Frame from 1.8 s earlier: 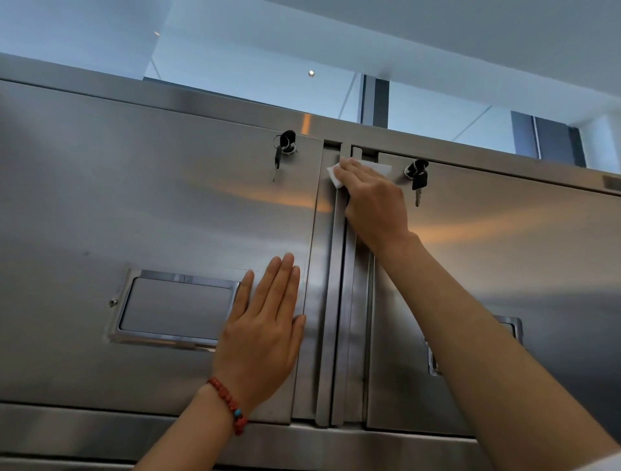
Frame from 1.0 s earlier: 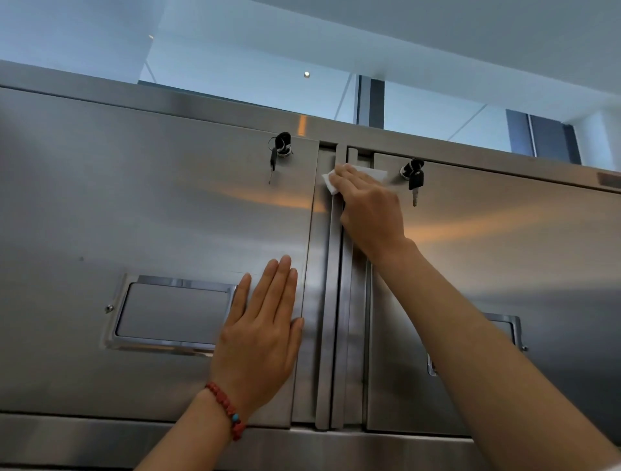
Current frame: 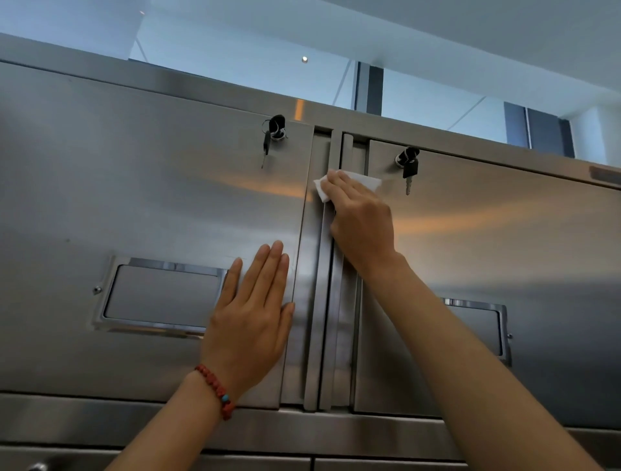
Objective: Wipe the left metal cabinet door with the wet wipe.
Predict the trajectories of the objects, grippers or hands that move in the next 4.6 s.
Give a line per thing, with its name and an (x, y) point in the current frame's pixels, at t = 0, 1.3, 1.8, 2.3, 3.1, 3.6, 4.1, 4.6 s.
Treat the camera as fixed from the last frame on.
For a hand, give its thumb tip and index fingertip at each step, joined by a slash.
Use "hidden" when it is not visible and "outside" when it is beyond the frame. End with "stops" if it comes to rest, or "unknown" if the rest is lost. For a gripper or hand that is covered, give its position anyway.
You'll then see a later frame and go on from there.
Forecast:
white wet wipe: (345, 185) (341, 230) (342, 236) (342, 244) (340, 254) (339, 261) (338, 281) (335, 319)
right hand: (335, 207)/(329, 183) (336, 247)/(326, 227) (337, 261)/(325, 241) (333, 270)/(323, 250) (331, 282)/(322, 259) (332, 287)/(321, 266) (329, 307)/(319, 287) (329, 346)/(314, 328)

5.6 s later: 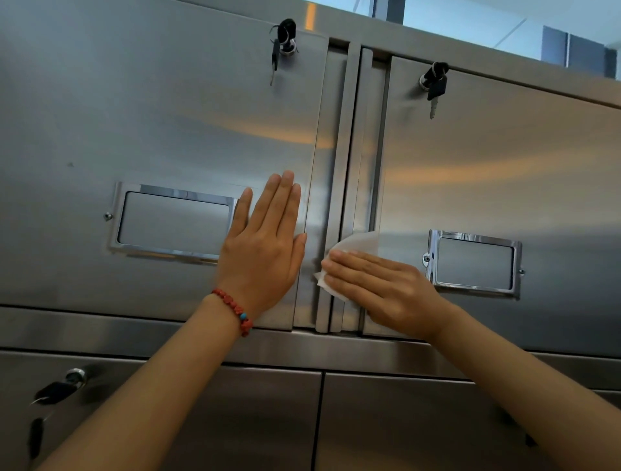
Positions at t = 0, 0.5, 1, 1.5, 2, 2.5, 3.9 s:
white wet wipe: (347, 260) (347, 270) (344, 274) (341, 308) (342, 293) (340, 318) (373, 226)
left hand: (304, 227)/(290, 182) (304, 228)/(291, 183) (303, 227)/(291, 182) (303, 227)/(291, 182) (303, 228)/(291, 183) (303, 229)/(292, 183) (326, 237)/(315, 196)
right hand: (341, 284)/(327, 269) (341, 294)/(327, 279) (340, 296)/(325, 284) (334, 336)/(317, 324) (334, 319)/(319, 305) (338, 343)/(319, 332) (367, 250)/(357, 225)

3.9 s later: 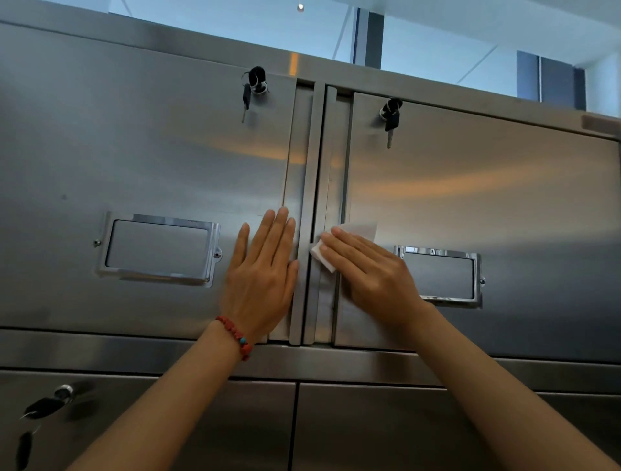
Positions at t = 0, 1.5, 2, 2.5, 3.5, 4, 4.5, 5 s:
white wet wipe: (341, 244) (341, 209) (341, 203) (340, 197) (341, 198) (341, 195) (341, 180) (344, 169)
left hand: (296, 255)/(286, 218) (287, 207)/(278, 172) stops
right hand: (337, 266)/(325, 244) (335, 235)/(322, 215) (335, 227)/(321, 211) (334, 221)/(323, 207) (335, 223)/(322, 210) (333, 218)/(322, 205) (337, 199)/(324, 189) (341, 183)/(325, 175)

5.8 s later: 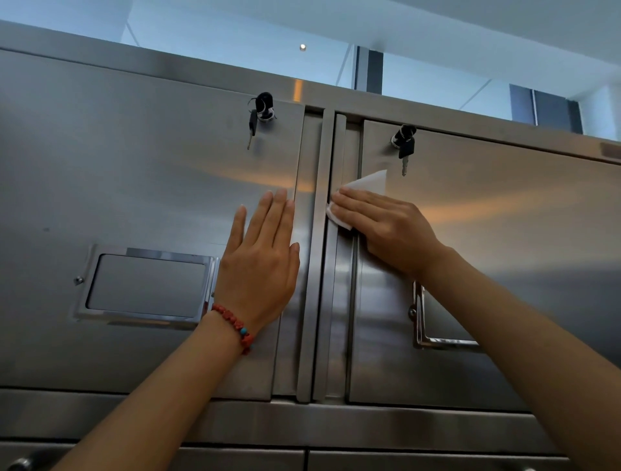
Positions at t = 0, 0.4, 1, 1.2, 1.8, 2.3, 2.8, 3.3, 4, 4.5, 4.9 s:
white wet wipe: (356, 196) (356, 199) (356, 202) (356, 192) (358, 199) (356, 197) (357, 190) (359, 182) (355, 204) (357, 208) (357, 215)
right hand: (353, 213)/(335, 204) (351, 220)/(335, 208) (350, 226)/(334, 212) (353, 213)/(334, 202) (353, 216)/(334, 206) (354, 212)/(334, 204) (357, 204)/(335, 197) (359, 210)/(335, 190) (354, 220)/(335, 212) (352, 228)/(335, 215) (354, 233)/(336, 218)

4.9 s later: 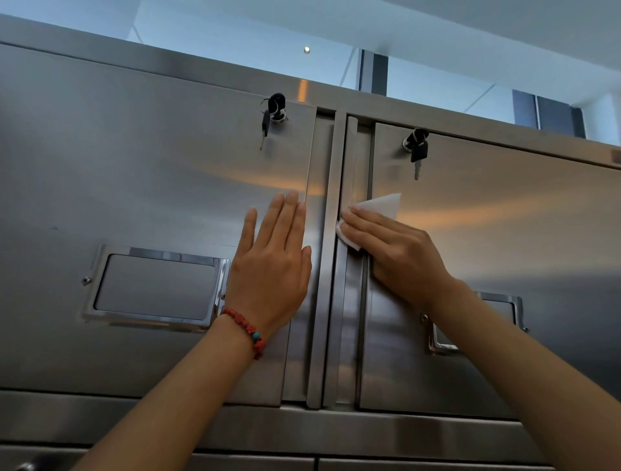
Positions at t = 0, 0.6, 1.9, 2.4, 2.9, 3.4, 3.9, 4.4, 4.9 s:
white wet wipe: (369, 218) (365, 238) (363, 259) (363, 261) (364, 268) (361, 282) (362, 283) (363, 285) (359, 309)
right hand: (365, 236)/(347, 221) (359, 263)/(343, 245) (357, 284)/(340, 266) (359, 284)/(341, 268) (357, 289)/(341, 271) (354, 304)/(338, 286) (353, 304)/(337, 288) (355, 305)/(339, 287) (347, 332)/(334, 312)

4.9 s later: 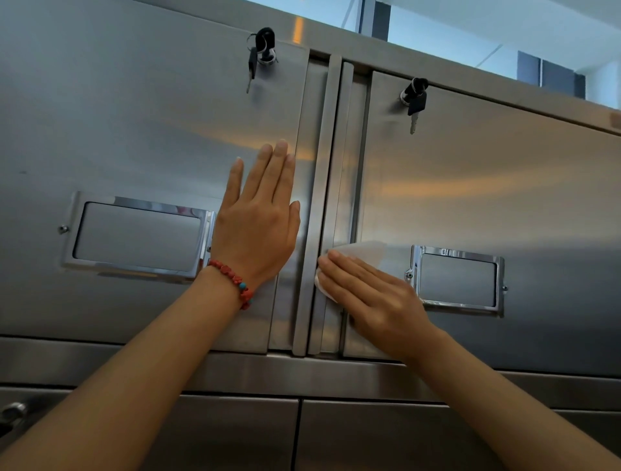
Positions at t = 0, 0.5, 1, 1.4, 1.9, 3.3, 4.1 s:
white wet wipe: (346, 265) (346, 273) (345, 275) (345, 272) (344, 291) (341, 325) (350, 254)
right hand: (334, 287)/(321, 268) (336, 292)/(322, 274) (337, 295)/(323, 277) (336, 291)/(324, 273) (333, 313)/(321, 293) (326, 353)/(314, 333) (335, 279)/(328, 256)

